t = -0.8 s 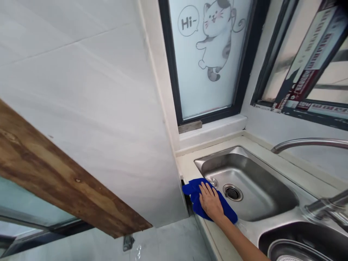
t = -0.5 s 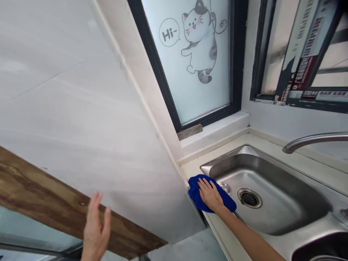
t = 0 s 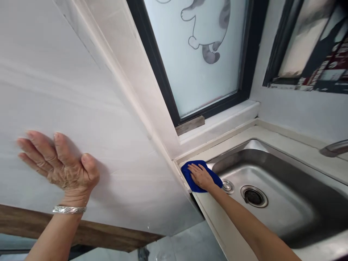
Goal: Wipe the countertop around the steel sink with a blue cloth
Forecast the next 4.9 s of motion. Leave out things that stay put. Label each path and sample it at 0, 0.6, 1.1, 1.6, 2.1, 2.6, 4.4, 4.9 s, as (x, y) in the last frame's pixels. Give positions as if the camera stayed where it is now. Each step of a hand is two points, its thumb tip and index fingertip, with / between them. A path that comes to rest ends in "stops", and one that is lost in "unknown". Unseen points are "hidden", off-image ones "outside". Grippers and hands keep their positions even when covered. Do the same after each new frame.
blue cloth: (200, 177) (198, 172) (220, 216) (220, 211) (197, 173) (198, 177) outside outside
right hand: (192, 174)/(187, 169) (190, 172)/(185, 166) (217, 218)/(203, 205) (214, 204)/(206, 195) (190, 170)/(185, 164) (191, 173)/(187, 166) outside/(238, 253) outside/(239, 254)

